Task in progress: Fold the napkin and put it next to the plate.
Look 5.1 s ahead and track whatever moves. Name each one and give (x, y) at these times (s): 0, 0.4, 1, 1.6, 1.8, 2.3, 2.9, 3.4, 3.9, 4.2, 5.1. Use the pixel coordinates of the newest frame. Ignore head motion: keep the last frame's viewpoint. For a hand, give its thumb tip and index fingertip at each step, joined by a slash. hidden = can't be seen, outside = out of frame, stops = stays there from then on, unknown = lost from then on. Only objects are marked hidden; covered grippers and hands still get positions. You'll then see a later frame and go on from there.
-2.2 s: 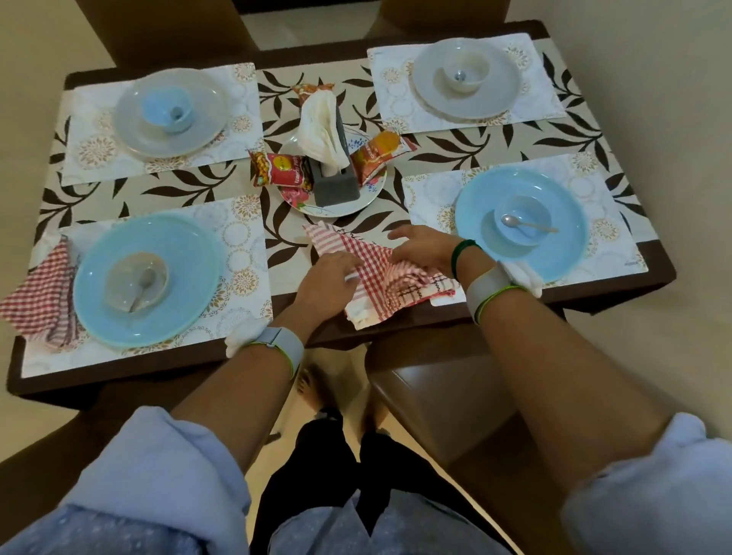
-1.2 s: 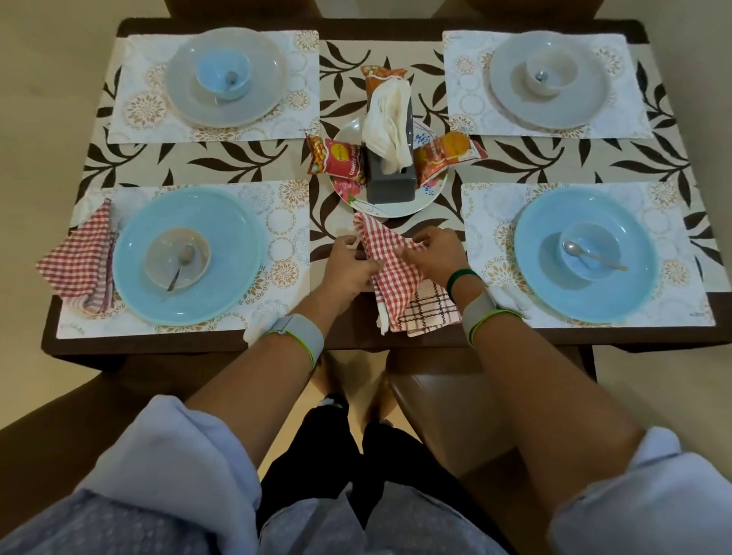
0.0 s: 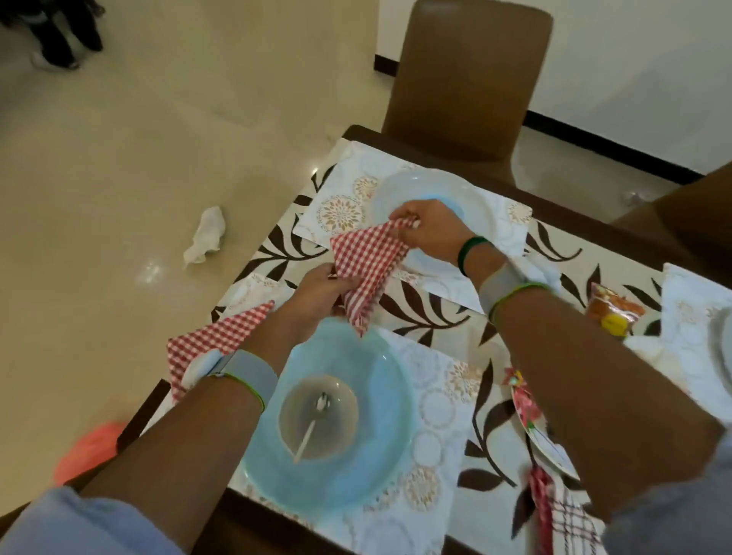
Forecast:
red gingham napkin: (366, 261) (341, 198) (350, 195) stops
white plaid napkin: (574, 524) (574, 524) (574, 524) (574, 524) (533, 526) (543, 550) (588, 539) outside (709, 528) (722, 505) (680, 333)
left hand: (359, 278)/(355, 272) (335, 208)/(326, 203) (337, 229)/(329, 213) (545, 519)/(549, 498) outside outside outside outside outside outside (680, 326)/(673, 313)
right hand: (394, 228)/(391, 219) (368, 172)/(361, 167) (383, 197)/(381, 182) (627, 554)/(622, 538) outside outside outside outside outside outside (731, 380)/outside

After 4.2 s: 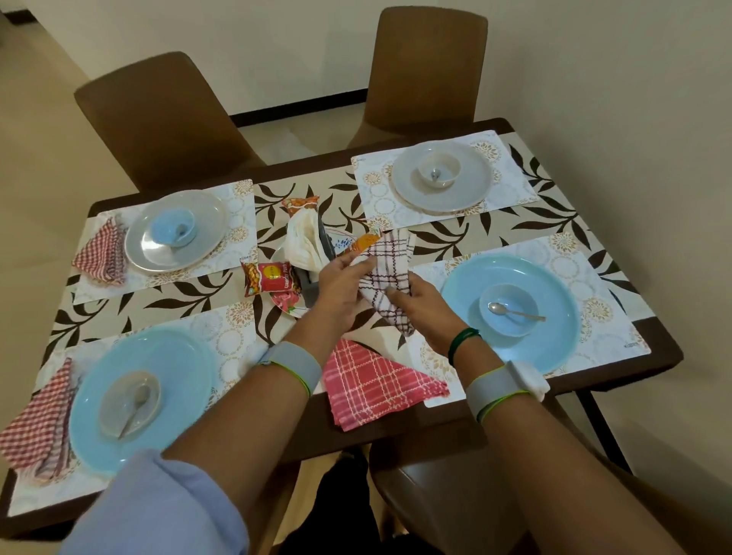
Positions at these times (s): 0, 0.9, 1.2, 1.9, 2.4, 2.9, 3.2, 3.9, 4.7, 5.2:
white plaid napkin: (389, 272) (389, 203) (393, 197) (385, 189) stops
pink-red plaid napkin: (372, 385) (372, 385) (372, 385) (366, 384) (374, 374) (380, 335) (386, 323) (419, 328) (426, 322) (426, 322)
left hand: (377, 264)/(369, 256) (355, 192)/(357, 186) (361, 179)/(366, 167) (340, 361)/(341, 329) (355, 361)/(345, 359) (340, 336)/(356, 335) (365, 333)/(364, 327) (404, 329)/(395, 323) (405, 330)/(397, 306) (527, 389)/(530, 341)
right hand: (386, 289)/(384, 272) (392, 202)/(394, 191) (402, 207)/(408, 200) (388, 372)/(399, 360) (388, 341)/(385, 336) (352, 356)/(354, 348) (351, 367)/(361, 361) (424, 351)/(442, 325) (445, 365)/(459, 338) (576, 424)/(640, 396)

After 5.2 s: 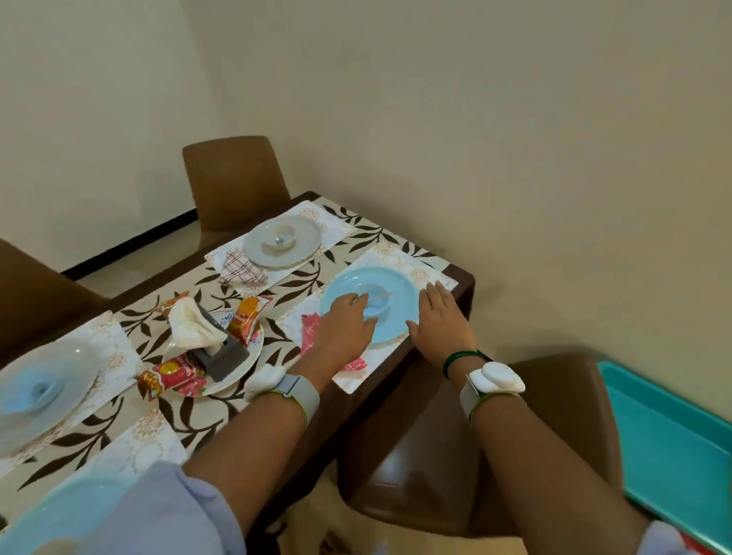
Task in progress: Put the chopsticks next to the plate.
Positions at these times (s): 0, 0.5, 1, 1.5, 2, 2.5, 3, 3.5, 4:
wooden chopsticks: hidden outside outside outside (729, 480) (707, 466) (696, 441) outside (717, 386)
left hand: (374, 316)/(364, 292) (671, 407)/(665, 370) outside (724, 485)/(718, 470) (683, 471)/(679, 464) (668, 461)/(664, 456) (706, 436)/(695, 450) (723, 335)/outside (713, 364)/(719, 367)
right hand: (409, 320)/(426, 287) (715, 455)/outside outside outside (713, 493)/(726, 498) (712, 482)/(710, 481) (697, 457)/(695, 454) outside/(731, 352) (731, 380)/(729, 375)

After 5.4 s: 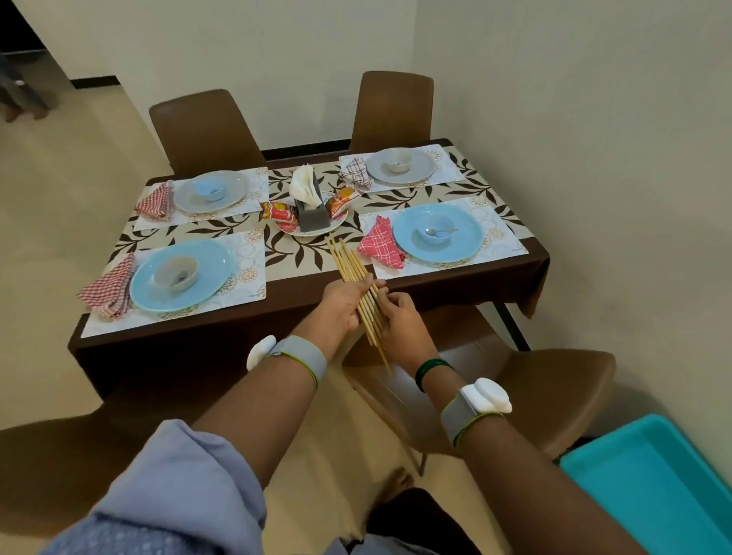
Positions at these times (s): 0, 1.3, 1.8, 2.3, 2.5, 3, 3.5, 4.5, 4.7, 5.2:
wooden chopsticks: (363, 293) (443, 213) (437, 211) (436, 214) (434, 215) (423, 216) (361, 199) (244, 242) (230, 243) (200, 264)
left hand: (374, 282)/(374, 285) (454, 206)/(454, 208) (447, 203)/(447, 208) (445, 207)/(446, 211) (443, 207)/(445, 211) (432, 205)/(433, 208) (368, 196)/(376, 199) (250, 230)/(262, 235) (240, 231)/(251, 235) (208, 249)/(216, 256)
right hand: (375, 313)/(376, 292) (490, 238)/(489, 223) (493, 241)/(495, 227) (495, 236)/(496, 223) (496, 237)/(496, 224) (459, 209)/(461, 207) (371, 209)/(367, 195) (259, 257)/(257, 240) (247, 263)/(243, 248) (245, 278)/(248, 257)

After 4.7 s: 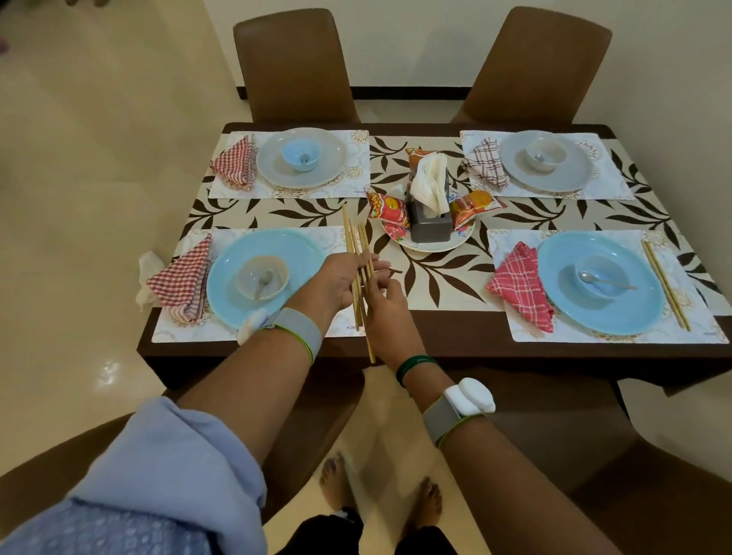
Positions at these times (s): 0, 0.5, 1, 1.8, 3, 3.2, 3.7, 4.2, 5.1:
wooden chopsticks: (357, 278) (308, 287) (290, 293) (309, 277) (336, 187) (322, 187) (315, 189) (315, 193) (322, 184)
pair of wooden chopsticks: hidden hidden hidden hidden (351, 187) (362, 161) (358, 163) (361, 162) (359, 151)
left hand: (367, 255)/(378, 262) (313, 260)/(321, 269) (298, 267)/(304, 273) (312, 254)/(326, 258) (345, 179)/(350, 185) (334, 178)/(336, 181) (327, 180)/(328, 185) (329, 189)/(328, 191) (337, 173)/(339, 174)
right hand: (375, 307)/(370, 283) (351, 301)/(356, 272) (349, 301)/(352, 292) (316, 284)/(313, 272) (360, 212)/(362, 181) (366, 171)/(372, 149) (358, 171)/(354, 174) (364, 166)/(363, 161) (348, 144)/(356, 154)

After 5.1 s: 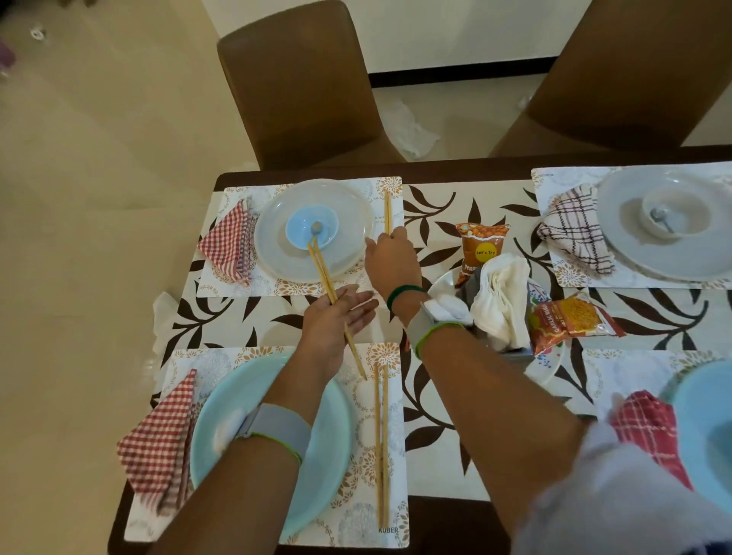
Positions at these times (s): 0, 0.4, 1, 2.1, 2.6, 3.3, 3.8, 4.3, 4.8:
wooden chopsticks: (336, 307) (373, 305) (570, 350) outside outside stops
left hand: (356, 294)/(359, 290) (389, 315)/(408, 318) (593, 359)/(606, 371) (708, 228)/(705, 215) (687, 225)/(690, 219) (675, 259)/(672, 212) (513, 519)/(493, 421) outside outside
right hand: (372, 238)/(383, 243) (401, 368)/(394, 331) (567, 442)/(596, 383) outside outside (708, 275)/outside (604, 504)/(685, 454) outside outside

